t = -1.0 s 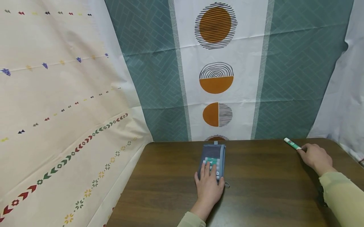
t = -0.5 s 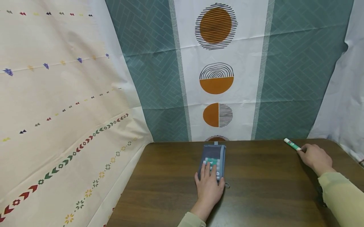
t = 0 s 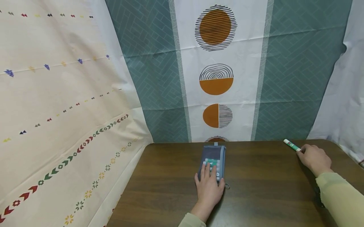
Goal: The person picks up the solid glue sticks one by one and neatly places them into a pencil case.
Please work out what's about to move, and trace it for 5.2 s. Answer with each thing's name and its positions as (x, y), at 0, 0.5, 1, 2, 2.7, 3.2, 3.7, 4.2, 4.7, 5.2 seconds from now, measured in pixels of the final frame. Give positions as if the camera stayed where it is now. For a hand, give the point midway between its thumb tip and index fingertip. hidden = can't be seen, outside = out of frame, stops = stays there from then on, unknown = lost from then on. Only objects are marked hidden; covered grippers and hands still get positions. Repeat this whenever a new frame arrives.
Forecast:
green and white glue stick: (292, 146) (292, 147) (286, 147) (264, 146) (246, 150) (236, 155) (228, 158) (222, 159) (217, 158) (215, 157)
right hand: (301, 152) (301, 152) (295, 152) (271, 152) (252, 154) (242, 159) (234, 160) (228, 161) (224, 160) (222, 160)

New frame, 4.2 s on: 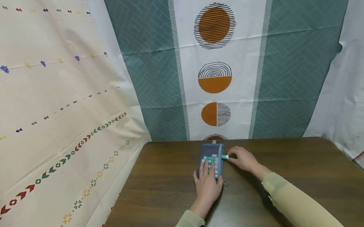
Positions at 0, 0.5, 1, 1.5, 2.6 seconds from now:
green and white glue stick: (221, 156) (216, 156) (214, 155) stops

